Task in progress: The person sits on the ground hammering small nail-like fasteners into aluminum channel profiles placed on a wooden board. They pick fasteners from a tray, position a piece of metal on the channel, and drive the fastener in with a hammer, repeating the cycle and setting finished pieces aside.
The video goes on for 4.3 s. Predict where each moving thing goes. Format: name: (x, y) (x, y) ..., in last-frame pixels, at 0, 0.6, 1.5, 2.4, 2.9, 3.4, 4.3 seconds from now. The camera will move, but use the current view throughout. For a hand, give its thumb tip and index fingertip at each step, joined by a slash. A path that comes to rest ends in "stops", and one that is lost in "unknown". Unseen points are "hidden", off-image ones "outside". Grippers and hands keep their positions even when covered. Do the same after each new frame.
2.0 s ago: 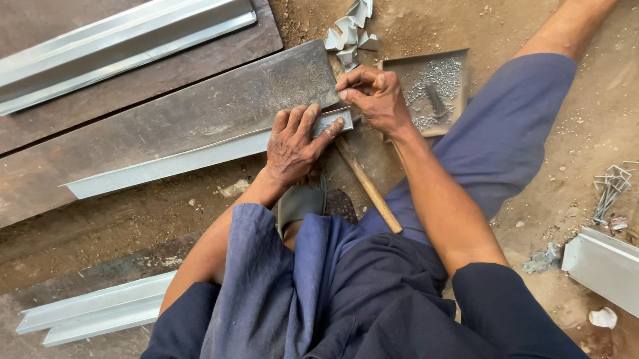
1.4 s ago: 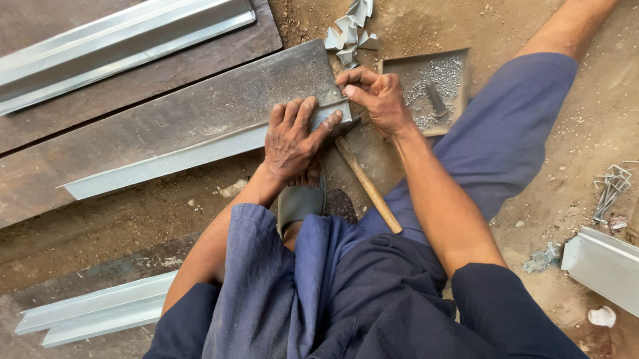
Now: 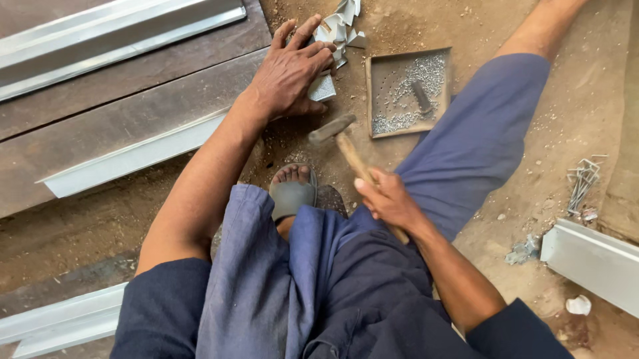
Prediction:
wooden-handled hammer: (355, 163) (370, 126) (383, 138) (357, 121) (451, 162) (527, 233) (361, 137)
left hand: (319, 110)/(328, 53) (321, 105)/(327, 57) (325, 102)/(330, 50) (321, 103)/(329, 56) (322, 104)/(329, 56) (322, 103)/(327, 57) (325, 80)/(331, 50)
right hand: (357, 181)/(361, 188) (376, 148)/(371, 151) (379, 153)/(375, 161) (372, 150)/(369, 160) (405, 163)/(395, 173) (461, 208)/(429, 188) (372, 164)/(372, 167)

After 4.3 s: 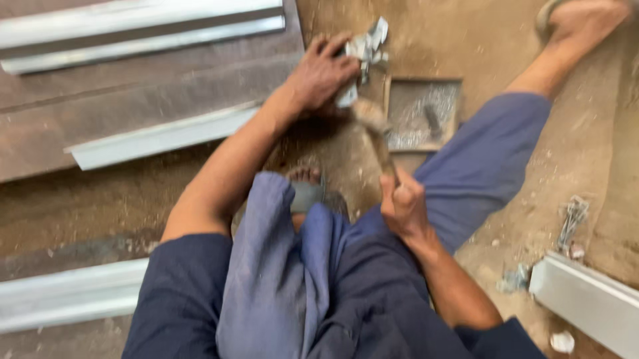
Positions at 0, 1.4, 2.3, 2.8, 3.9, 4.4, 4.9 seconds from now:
wooden-handled hammer: (379, 148) (389, 135) (385, 113) (374, 190) stops
aluminum channel profile: (208, 128) (184, 105) (187, 103) (181, 70) (178, 115) (182, 112) (187, 110)
left hand: (349, 94)/(359, 68) (290, 47)/(284, 50) (290, 45)/(280, 36) (225, 83)/(196, 39) (219, 128)/(203, 125) (295, 101)/(286, 73) (308, 107)/(296, 78)
right hand: (386, 174)/(385, 178) (379, 167)/(384, 181) (382, 143)/(379, 168) (349, 171)/(366, 164) (294, 104)/(295, 112) (364, 112)/(367, 98) (376, 95)/(376, 93)

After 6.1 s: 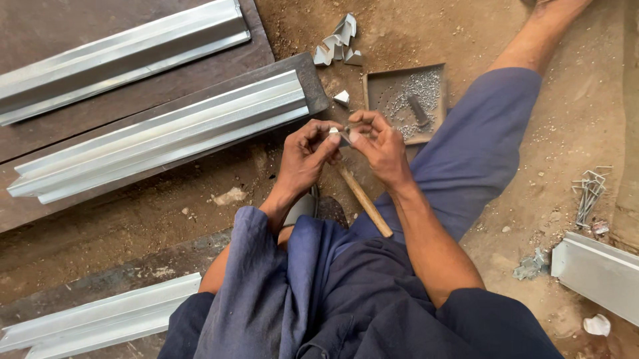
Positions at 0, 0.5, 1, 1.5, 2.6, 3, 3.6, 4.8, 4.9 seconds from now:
wooden-handled hammer: (357, 191) (357, 191) (357, 191) (357, 191) (377, 157) (350, 131) (347, 127) (355, 191) (355, 191)
small folded metal corner piece: (337, 133) (338, 134) (337, 134) (320, 115) (319, 96) (313, 98) (308, 92) (336, 120) (335, 125)
left hand: (337, 137)/(341, 129) (336, 136)/(332, 127) (330, 133)/(331, 127) (319, 125)/(316, 110) (313, 100)/(310, 80) (308, 99)/(299, 71) (308, 100)/(300, 75) (339, 125)/(338, 115) (339, 127)/(338, 120)
right hand: (350, 139)/(347, 124) (331, 147)/(336, 124) (329, 151)/(336, 124) (342, 159)/(349, 139) (368, 172)/(376, 175) (360, 147)/(365, 166) (357, 144)/(365, 166) (333, 138)/(337, 119) (332, 136)/(335, 121)

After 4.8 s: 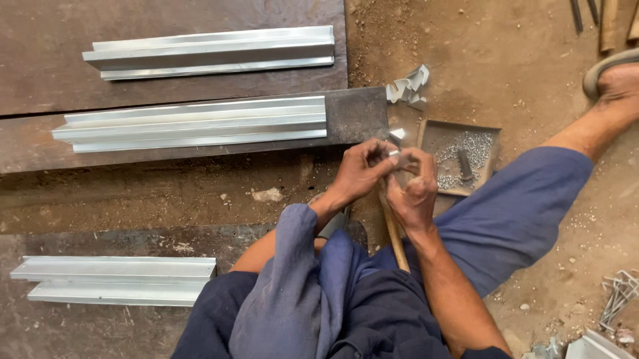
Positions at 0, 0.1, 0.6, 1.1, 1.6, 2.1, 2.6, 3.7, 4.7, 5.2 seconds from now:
wooden-handled hammer: (391, 227) (391, 227) (391, 227) (391, 227) (391, 227) (391, 227) (391, 227) (389, 212) (445, 159) (446, 159)
aluminum channel profile: (192, 125) (192, 125) (192, 125) (192, 125) (192, 125) (222, 129) (260, 128) (258, 124) stops
small folded metal corner piece: (394, 155) (393, 159) (395, 173) (390, 172) (400, 170) (411, 136) (396, 117) (393, 113) stops
left hand: (395, 160)/(396, 151) (395, 162)/(394, 155) (396, 178)/(393, 179) (391, 180)/(385, 179) (384, 170)/(383, 165) (327, 135)/(316, 110) (368, 133)/(358, 108) (391, 129)/(381, 111) (386, 126)/(382, 110) (385, 127)/(382, 110)
right hand: (388, 170)/(399, 154) (388, 168)/(396, 155) (391, 176)/(397, 172) (388, 181)/(396, 173) (401, 178)/(407, 162) (404, 148)/(411, 125) (391, 127)/(390, 115) (376, 211)/(381, 219) (430, 176)/(412, 199) (435, 172)/(415, 196)

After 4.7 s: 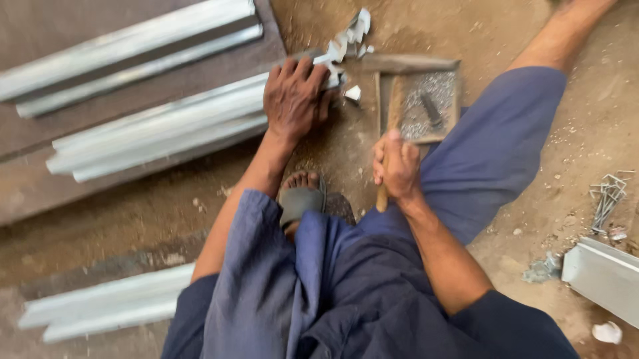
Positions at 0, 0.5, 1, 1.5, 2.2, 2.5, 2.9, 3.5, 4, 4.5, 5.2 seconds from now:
wooden-handled hammer: (394, 112) (395, 111) (392, 113) (390, 110) (396, 113) (395, 109) (396, 109) (386, 112) (380, 112) (379, 154) (365, 183)
aluminum channel profile: (195, 122) (195, 120) (193, 120) (206, 118) (218, 115) (211, 117) (204, 117) (202, 118) (199, 121) (196, 124) (191, 124)
left hand: (331, 88)/(321, 72) (330, 89)/(320, 72) (325, 91)/(315, 73) (334, 86)/(326, 64) (336, 76)/(338, 50) (331, 74)/(328, 50) (330, 75)/(323, 52) (326, 80)/(321, 51) (323, 78)/(322, 48) (331, 85)/(338, 65) (348, 79)/(335, 64)
right hand: (389, 131)/(377, 159) (392, 125)/(379, 155) (392, 118)/(380, 148) (395, 111)/(387, 136) (404, 116)/(392, 133) (402, 109)/(391, 123) (398, 113)/(387, 134) (389, 114)/(383, 140) (382, 114)/(374, 135) (375, 157)/(377, 181) (398, 101)/(393, 105)

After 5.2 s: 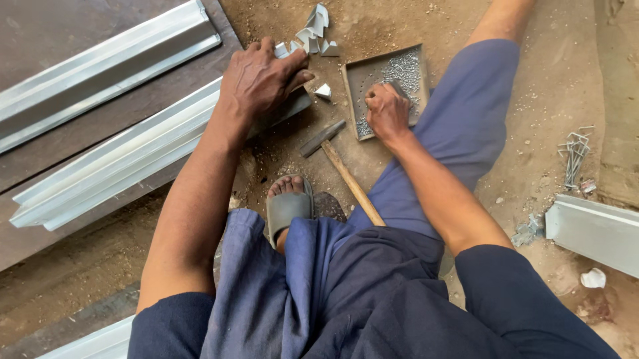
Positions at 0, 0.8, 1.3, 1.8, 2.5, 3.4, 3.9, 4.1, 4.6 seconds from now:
wooden-handled hammer: (346, 177) (346, 177) (346, 177) (346, 177) (347, 167) (329, 89) (363, 95) (330, 88) (324, 90)
aluminum channel profile: (160, 145) (134, 139) (146, 124) (146, 118) (149, 128) (149, 125) stops
left hand: (313, 76)/(298, 63) (292, 37)/(292, 44) (303, 42)/(307, 59) (295, 23)/(299, 46) (300, 43)/(304, 66) (304, 34)/(305, 49) (302, 31)/(307, 58) (302, 31)/(305, 46) (302, 33)/(302, 44)
right hand: (366, 91)/(362, 96) (344, 106)/(344, 101) (302, 82)/(301, 73) (284, 58)/(284, 52) (339, 180)/(351, 177) (341, 125)/(347, 148) (355, 125)/(352, 149) (340, 126)/(342, 145) (336, 120)/(345, 144)

